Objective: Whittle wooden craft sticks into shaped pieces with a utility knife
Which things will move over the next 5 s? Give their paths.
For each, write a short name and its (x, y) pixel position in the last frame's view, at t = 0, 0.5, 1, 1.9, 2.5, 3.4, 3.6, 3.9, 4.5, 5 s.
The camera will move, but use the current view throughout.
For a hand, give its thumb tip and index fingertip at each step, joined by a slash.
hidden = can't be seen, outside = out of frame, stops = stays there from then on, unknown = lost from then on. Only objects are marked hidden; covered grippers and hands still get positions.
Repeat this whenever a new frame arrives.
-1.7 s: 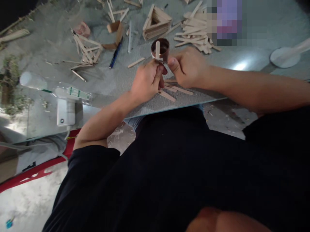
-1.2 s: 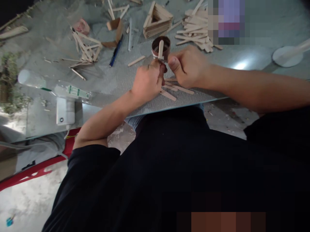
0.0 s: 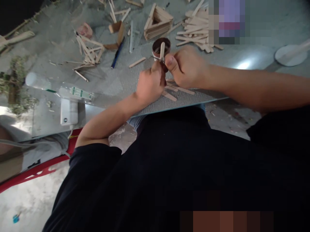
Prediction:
green and black utility knife: (164, 61) (166, 56) (165, 52) (164, 55) (167, 63) (164, 57) (164, 57) (165, 58) (165, 54) (167, 54)
flat wooden craft stick: (161, 60) (158, 52) (157, 52) (157, 54) (162, 60) (161, 55) (161, 55) (156, 52) (150, 49) (151, 52)
left hand: (164, 70)/(163, 72) (166, 55)/(165, 70) (159, 54)/(166, 67) (158, 55)/(165, 71) (166, 69)/(166, 74) (165, 63)/(165, 72) (163, 61)/(163, 73) (156, 57)/(160, 70) (142, 53)/(158, 64) (151, 55)/(159, 67)
right hand: (161, 62)/(173, 76) (166, 49)/(172, 68) (168, 49)/(170, 68) (164, 55)/(169, 71) (164, 63)/(176, 74) (160, 55)/(173, 72) (163, 56)/(174, 72) (161, 70)/(164, 66) (163, 57)/(165, 61) (165, 62)/(167, 59)

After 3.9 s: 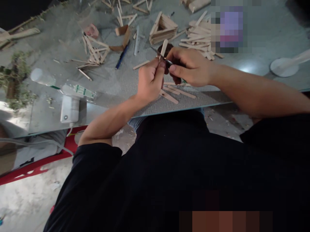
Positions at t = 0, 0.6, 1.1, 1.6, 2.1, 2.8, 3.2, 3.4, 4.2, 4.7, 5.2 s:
flat wooden craft stick: (161, 57) (156, 54) (156, 56) (157, 58) (158, 59) (157, 59) (156, 58) (156, 57) (152, 54) (153, 55) (154, 58)
left hand: (161, 61)/(164, 74) (148, 56)/(162, 68) (157, 59)/(163, 70) (159, 68)/(162, 76) (160, 68)/(161, 75) (161, 65)/(160, 76) (161, 62)/(160, 77) (160, 61)/(160, 76) (150, 57)/(164, 68) (150, 67)/(161, 73) (157, 68)/(160, 75)
right hand: (166, 74)/(168, 70) (168, 62)/(169, 65) (169, 66)/(171, 64) (169, 70)/(170, 67) (169, 67)/(170, 72) (166, 70)/(168, 74) (166, 70)/(166, 71) (165, 69)/(166, 66) (171, 62)/(173, 71) (171, 60)/(176, 77) (171, 62)/(180, 77)

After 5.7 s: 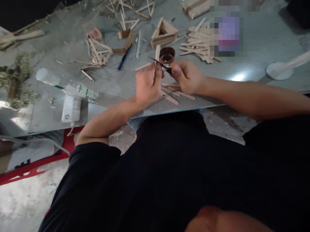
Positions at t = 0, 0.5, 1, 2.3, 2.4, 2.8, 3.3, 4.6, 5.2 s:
green and black utility knife: (170, 69) (169, 70) (175, 57) (187, 50) (189, 51) (197, 51) (194, 73) (190, 82) (194, 82)
flat wooden craft stick: (157, 63) (160, 64) (157, 58) (175, 76) (175, 76) (175, 76) (172, 74) (171, 68) (172, 69)
left hand: (158, 71)/(161, 78) (166, 70)/(162, 78) (152, 67)/(163, 74) (179, 75)/(175, 92) (178, 74)/(176, 92) (176, 79)/(179, 89) (172, 77)/(173, 76) (173, 84)/(169, 76) (168, 85)/(167, 69)
right hand: (171, 67)/(177, 79) (171, 69)/(176, 79) (181, 56)/(178, 73) (176, 63)/(181, 75) (178, 59)/(180, 74) (183, 57)/(180, 70) (180, 73)/(174, 75) (175, 78)/(173, 71) (173, 77)/(176, 70)

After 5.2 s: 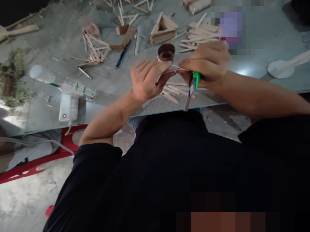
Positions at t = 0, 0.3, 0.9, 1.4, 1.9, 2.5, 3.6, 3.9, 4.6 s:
green and black utility knife: (194, 81) (191, 80) (193, 49) (194, 49) (194, 50) (199, 45) (191, 77) (188, 75) (184, 79)
flat wooden craft stick: (172, 66) (172, 71) (172, 71) (172, 73) (172, 69) (172, 64) (167, 56) (161, 53) (158, 52)
short piece of wooden craft stick: hidden hidden hidden hidden hidden hidden (184, 66) (178, 69) (176, 74)
left hand: (168, 84)/(167, 67) (166, 85)/(164, 76) (168, 77)/(165, 74) (167, 78)/(165, 78) (174, 79)/(170, 76) (166, 78)/(163, 64) (167, 57)/(166, 63) (158, 45)/(160, 59) (150, 42)/(161, 63)
right hand: (173, 75)/(176, 68) (171, 84)/(174, 72) (176, 69)/(177, 74) (178, 72)/(178, 74) (179, 68)/(181, 74) (179, 60)/(179, 65) (175, 80)/(180, 64) (175, 76)/(174, 67) (171, 83)/(176, 77)

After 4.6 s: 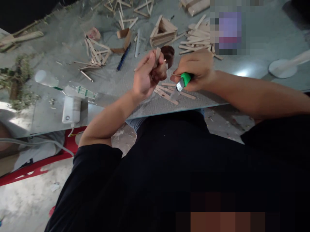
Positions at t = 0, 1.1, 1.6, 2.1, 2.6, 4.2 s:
green and black utility knife: (184, 81) (179, 76) (181, 66) (183, 66) (187, 60) (200, 38)
flat wooden craft stick: (157, 55) (161, 64) (160, 61) (159, 57) (157, 53) (99, 46)
short piece of wooden craft stick: (175, 76) (173, 70) (168, 66) (85, 43) hidden hidden
left hand: (149, 46)/(160, 66) (168, 64)/(164, 74) unknown
right hand: (170, 85)/(176, 79) (168, 80)/(172, 74) (173, 72)/(171, 64) (173, 73)/(171, 61) (169, 67)/(174, 65) (197, 55)/(204, 47)

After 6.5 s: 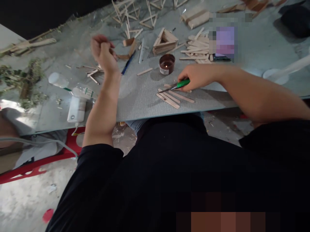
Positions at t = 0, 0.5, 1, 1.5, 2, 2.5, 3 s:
green and black utility knife: (180, 84) (181, 76) (178, 68) (178, 62) (173, 68) stops
flat wooden craft stick: (173, 89) (169, 78) (166, 70) (161, 66) (160, 66) (159, 62) (160, 66)
right hand: (180, 91)/(183, 87) (174, 87)/(180, 85) (166, 81)/(178, 77) (178, 66)/(175, 73) (175, 70)/(178, 78) (172, 71)/(179, 79) (173, 68)/(185, 80)

